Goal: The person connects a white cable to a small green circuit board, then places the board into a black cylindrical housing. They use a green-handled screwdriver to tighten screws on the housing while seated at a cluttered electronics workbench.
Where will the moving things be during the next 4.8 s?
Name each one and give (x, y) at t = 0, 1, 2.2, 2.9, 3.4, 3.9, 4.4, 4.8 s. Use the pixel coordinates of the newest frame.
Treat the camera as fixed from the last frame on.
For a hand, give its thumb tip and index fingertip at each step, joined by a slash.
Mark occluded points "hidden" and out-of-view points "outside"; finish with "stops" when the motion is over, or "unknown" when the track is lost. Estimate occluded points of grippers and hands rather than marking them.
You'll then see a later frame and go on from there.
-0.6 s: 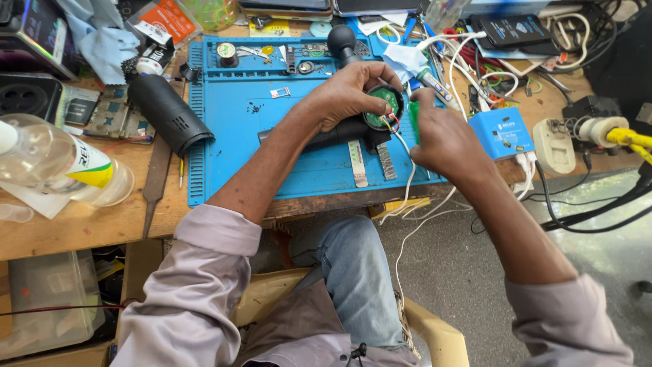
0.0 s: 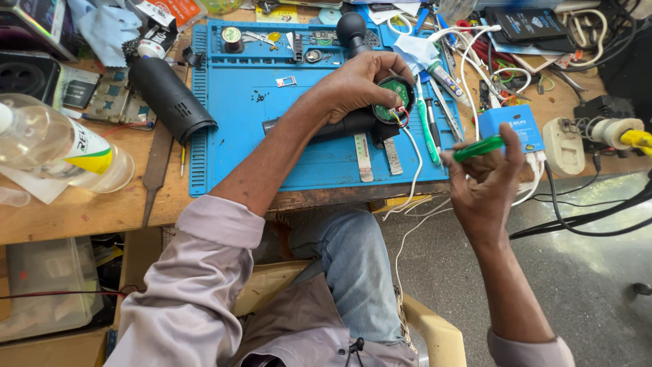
green-handled screwdriver: (475, 150) (440, 107) (436, 96) (431, 96) (439, 92) (466, 97) (442, 94) (438, 91)
right hand: (448, 154)/(504, 130) (418, 106)/(468, 92) (423, 102)/(444, 64) (425, 101)/(444, 60) (427, 100)/(446, 66) (441, 94)/(480, 68) (428, 97)/(458, 66) (426, 93)/(449, 66)

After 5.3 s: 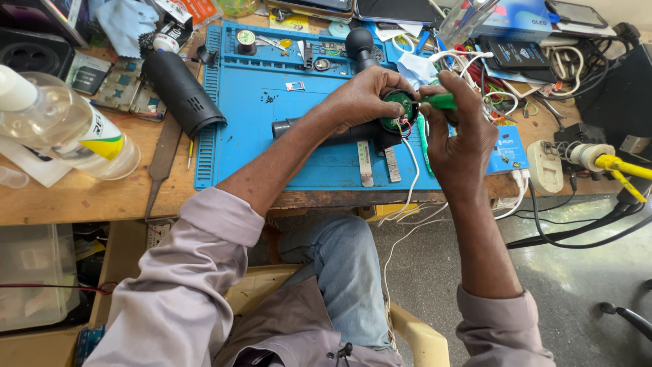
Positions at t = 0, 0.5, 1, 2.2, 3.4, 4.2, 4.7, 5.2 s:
green-handled screwdriver: (436, 101) (442, 99) (447, 102) (429, 123) (407, 114) (447, 144) hidden hidden
round black cap with green circuit board: (398, 111) (398, 111) (398, 110) (397, 112) (395, 114) (417, 132) (415, 147) (450, 164)
black massage gun body: (364, 131) (364, 131) (364, 131) (364, 131) (364, 131) (364, 131) (364, 114) (394, 102)
left hand: (400, 116)/(416, 98) (399, 116)/(418, 99) (401, 116)/(416, 98) (404, 92)/(417, 90) (409, 92)/(416, 96) (422, 140)/(445, 126) (349, 144)/(347, 94) (373, 141)/(364, 93)
right hand: (423, 103)/(448, 79) (422, 98)/(452, 80) (421, 100)/(466, 75) (406, 121)/(443, 102) (386, 109)/(410, 99) (450, 135)/(453, 123) (444, 133)/(422, 128) (497, 162)/(459, 131)

